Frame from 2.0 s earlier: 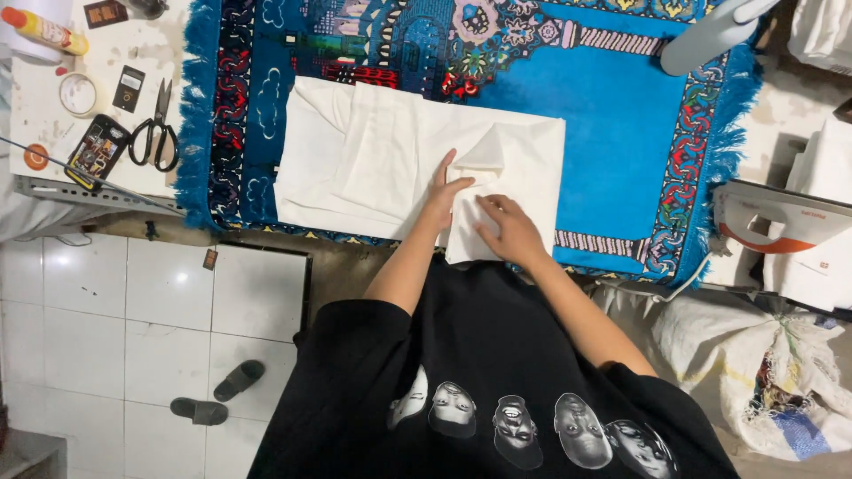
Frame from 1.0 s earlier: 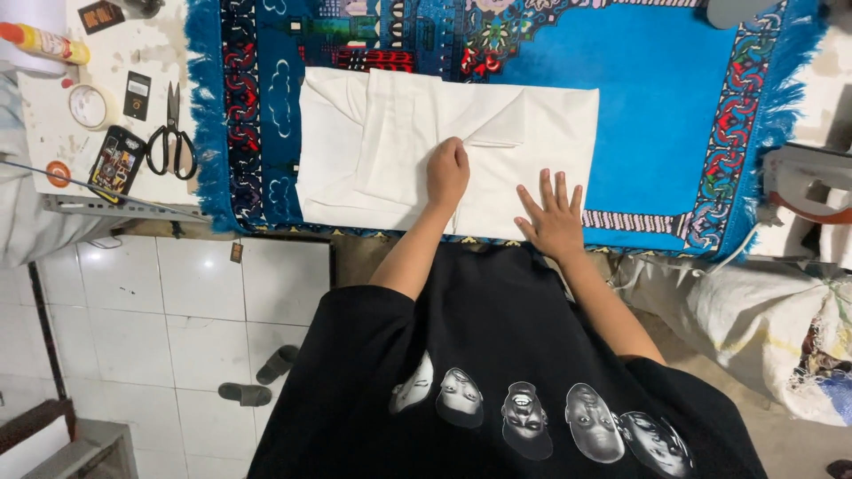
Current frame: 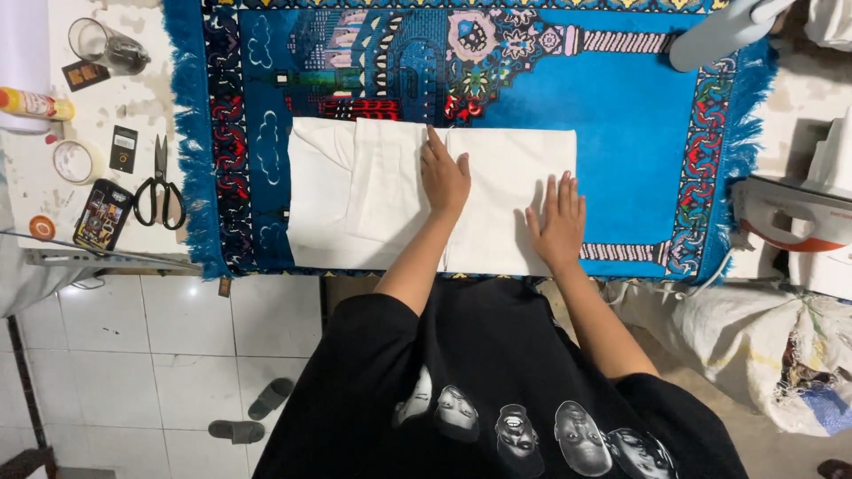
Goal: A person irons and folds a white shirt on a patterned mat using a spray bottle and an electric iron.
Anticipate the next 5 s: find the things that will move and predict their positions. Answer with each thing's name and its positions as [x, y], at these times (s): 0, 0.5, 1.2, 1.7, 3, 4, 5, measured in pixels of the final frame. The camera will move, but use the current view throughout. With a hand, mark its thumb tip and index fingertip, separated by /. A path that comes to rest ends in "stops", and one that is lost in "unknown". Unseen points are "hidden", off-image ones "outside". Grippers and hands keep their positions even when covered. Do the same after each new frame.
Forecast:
white spray bottle: [723, 33] [723, 33] [723, 33] [723, 33] [723, 33] [723, 33] [607, 272]
left hand: [465, 155]/[435, 129] [492, 186]/[468, 152] [476, 235]/[462, 201] [453, 277]/[459, 252] [449, 266]/[443, 267] [432, 274]/[428, 282] [428, 316]/[424, 319]
right hand: [527, 208]/[549, 176] [537, 159]/[563, 132] [525, 240]/[545, 209] [617, 280]/[657, 264] [545, 281]/[553, 274] [683, 95]/[736, 81] [600, 260]/[609, 234]

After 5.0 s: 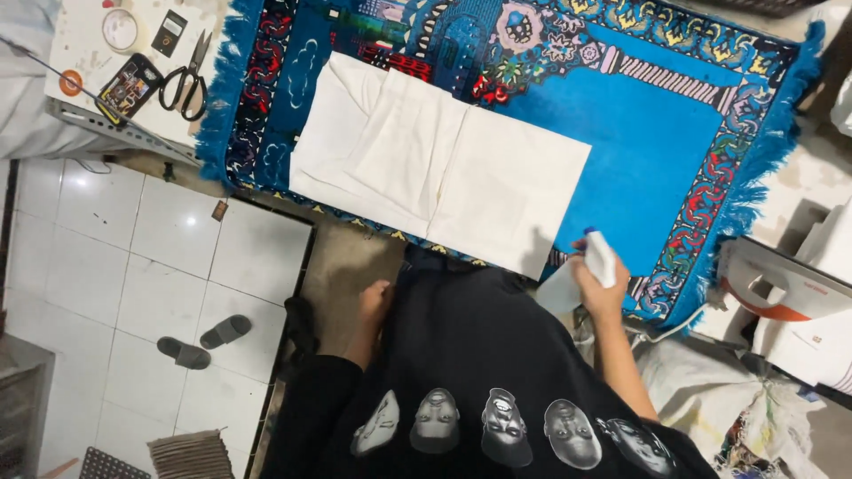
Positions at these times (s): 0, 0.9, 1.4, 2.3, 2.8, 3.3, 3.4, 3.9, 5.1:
white spray bottle: [576, 277] [500, 302] [466, 307] [496, 258] [596, 274] [714, 161] [711, 160] [697, 168] [697, 168]
white and orange electric iron: [780, 282] [780, 282] [780, 282] [780, 282] [780, 282] [780, 282] [780, 282] [780, 282] [487, 228]
left hand: [397, 280]/[394, 284] [365, 276]/[364, 273] [320, 258]/[317, 256] [332, 252]/[329, 251] [384, 264]/[379, 266] [385, 265]/[381, 272] [383, 271]/[379, 280] [412, 275]/[409, 288] [431, 225]/[429, 223]
right hand: [572, 259]/[588, 237] [488, 294]/[492, 281] [457, 297]/[464, 286] [489, 244]/[496, 235] [607, 254]/[625, 245] [726, 144]/[780, 146] [726, 139]/[774, 137] [751, 286]/[810, 327] [493, 221]/[506, 215]

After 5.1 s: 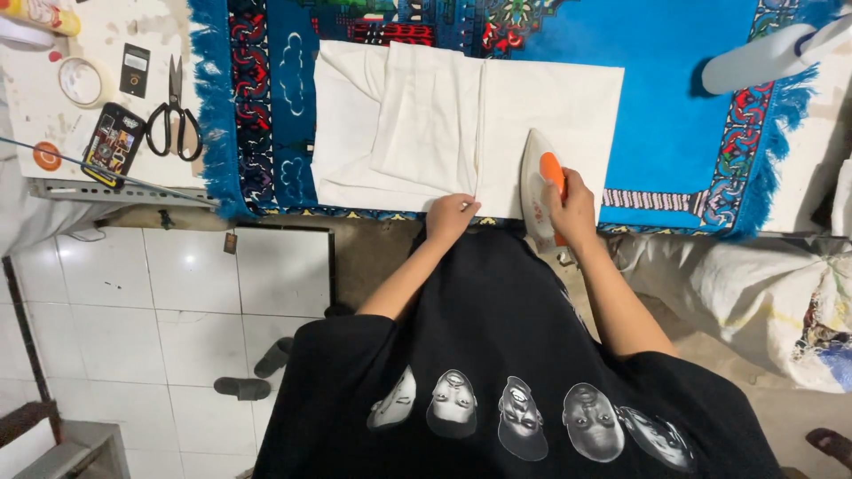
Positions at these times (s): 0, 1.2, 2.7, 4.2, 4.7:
white and orange electric iron: [543, 189] [502, 199] [532, 187] [582, 200] [501, 187]
left hand: [479, 201]/[474, 199] [469, 195]/[470, 204] [455, 164]/[460, 206] [445, 162]/[460, 207] [442, 160]/[460, 208]
right hand: [550, 180]/[560, 170] [503, 189]/[513, 186] [536, 173]/[549, 173] [604, 185]/[611, 192] [505, 177]/[518, 182]

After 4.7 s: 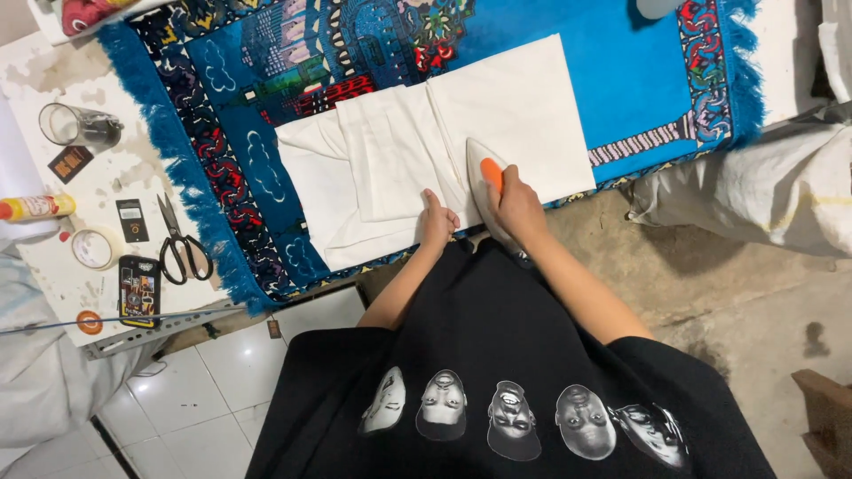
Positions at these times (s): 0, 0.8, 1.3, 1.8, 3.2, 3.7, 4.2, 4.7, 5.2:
white and orange electric iron: [491, 190] [579, 123] [624, 144] [575, 113] [461, 124] [549, 91] [490, 129] [493, 179] [501, 199]
left hand: [426, 190]/[460, 225] [466, 198]/[466, 219] [480, 191]/[476, 204] [484, 179]/[470, 153] [474, 190]/[460, 166] [487, 193]/[463, 175] [456, 190]/[452, 165] [470, 206]/[456, 175] [472, 206]/[462, 177]
right hand: [489, 184]/[503, 183] [603, 89]/[609, 97] [643, 119]/[645, 125] [588, 78]/[596, 86] [451, 93]/[469, 97] [552, 45]/[571, 53] [487, 101]/[502, 112] [491, 158]/[506, 170] [501, 186]/[516, 199]

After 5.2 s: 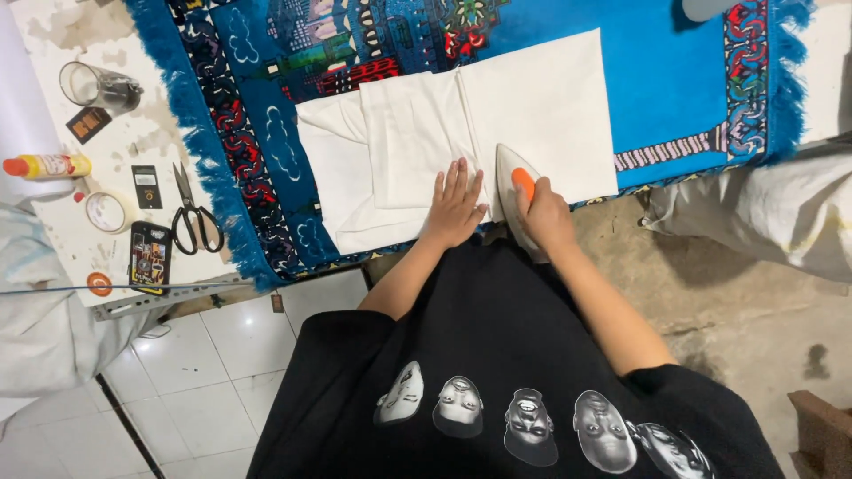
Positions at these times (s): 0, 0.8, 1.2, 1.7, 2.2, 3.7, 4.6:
white shirt: [459, 142] [459, 142] [459, 142] [459, 142] [459, 142] [527, 141] [531, 145]
white and orange electric iron: [519, 200] [644, 197] [792, 111] [811, 93] stops
left hand: [489, 204]/[481, 172] [495, 208]/[488, 175] [492, 194]/[477, 162] [511, 186]/[492, 158] [491, 183]/[473, 155] [550, 98]/[545, 107] [586, 157]/[568, 122]
right hand: [521, 186]/[534, 200] [655, 181]/[670, 191] [790, 122]/[807, 123] [797, 121]/[830, 101] [633, 152]/[640, 144] [678, 116]/[682, 112] [675, 111]/[674, 107]

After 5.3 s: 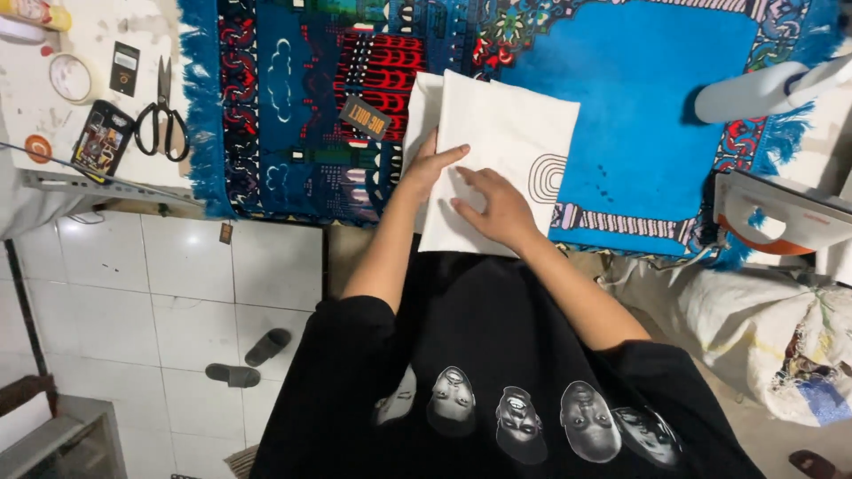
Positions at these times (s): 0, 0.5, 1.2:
white shirt: [495, 162] [478, 164] [480, 167]
left hand: [468, 144]/[466, 128] [432, 134]/[430, 122] [453, 121]/[437, 82]
right hand: [462, 202]/[469, 163] [499, 190]/[518, 156] [515, 139]/[552, 111]

